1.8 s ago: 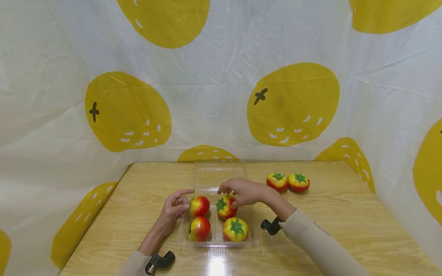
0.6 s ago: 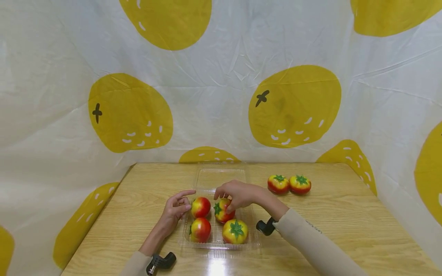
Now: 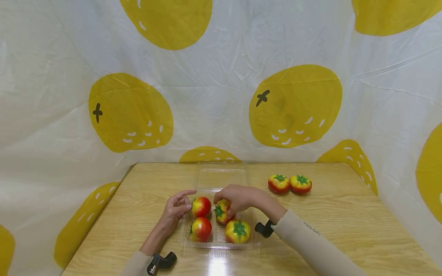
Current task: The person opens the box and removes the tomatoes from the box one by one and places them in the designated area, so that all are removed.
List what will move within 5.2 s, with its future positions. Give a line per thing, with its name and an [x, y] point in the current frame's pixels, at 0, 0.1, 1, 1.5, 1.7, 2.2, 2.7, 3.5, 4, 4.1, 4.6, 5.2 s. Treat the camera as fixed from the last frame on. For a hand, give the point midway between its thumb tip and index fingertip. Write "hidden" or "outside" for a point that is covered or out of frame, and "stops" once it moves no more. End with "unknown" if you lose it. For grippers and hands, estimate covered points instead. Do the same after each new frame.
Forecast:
red and yellow tomato: [224, 212] [224, 212] [224, 208] [228, 202] [231, 200] [239, 197] [250, 194] [265, 193] [268, 192] [270, 192] [276, 188] [285, 183]
right hand: [226, 213] [226, 213] [226, 211] [229, 206] [232, 204] [239, 199] [252, 195] [268, 194] [272, 193] [273, 192] [281, 189] [291, 185]

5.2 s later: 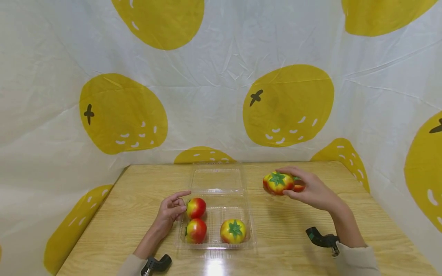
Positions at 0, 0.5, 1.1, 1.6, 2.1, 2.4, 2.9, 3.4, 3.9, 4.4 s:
red and yellow tomato: [279, 182] [289, 179] [298, 175] [305, 172] [312, 171] [315, 171] [320, 172] [322, 175] [322, 178] [319, 181]
right hand: [285, 183] [293, 179] [302, 175] [310, 172] [317, 170] [322, 170] [327, 171] [329, 174] [330, 176] [330, 180]

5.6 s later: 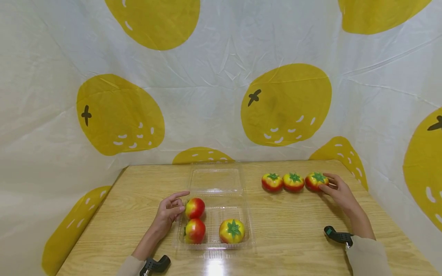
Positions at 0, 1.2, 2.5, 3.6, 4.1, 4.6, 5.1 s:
right hand: [327, 180] [326, 180] [326, 179] [329, 170] [322, 167] [316, 165] [310, 165]

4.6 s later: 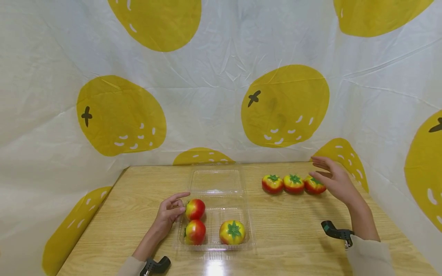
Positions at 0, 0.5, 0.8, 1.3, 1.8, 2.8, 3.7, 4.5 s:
right hand: [316, 166] [310, 167] [307, 167] [298, 168] [285, 173] [247, 192] [229, 222] [233, 229]

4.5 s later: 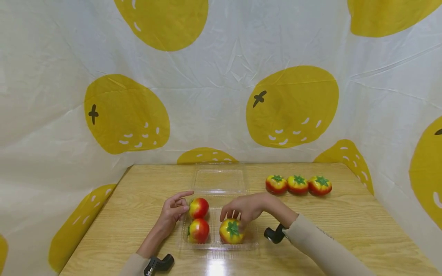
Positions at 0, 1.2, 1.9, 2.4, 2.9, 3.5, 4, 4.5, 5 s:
red and yellow tomato: [232, 231] [226, 226] [227, 222] [228, 219] [230, 215] [232, 211] [239, 209] [246, 206] [250, 205]
right hand: [236, 229] [230, 228] [232, 224] [232, 220] [233, 218] [235, 213] [244, 210] [251, 206] [256, 206]

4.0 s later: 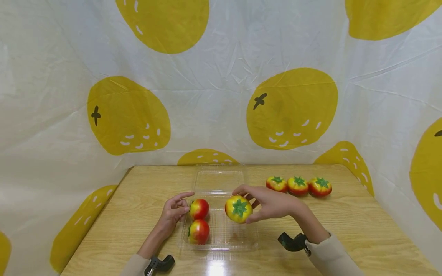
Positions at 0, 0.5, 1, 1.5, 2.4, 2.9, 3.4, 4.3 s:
red and yellow tomato: [238, 209] [246, 207] [250, 205] [253, 205] [263, 200] [265, 199] [269, 195] [279, 191]
right hand: [243, 210] [250, 207] [256, 206] [259, 206] [269, 200] [271, 199] [276, 195] [285, 191]

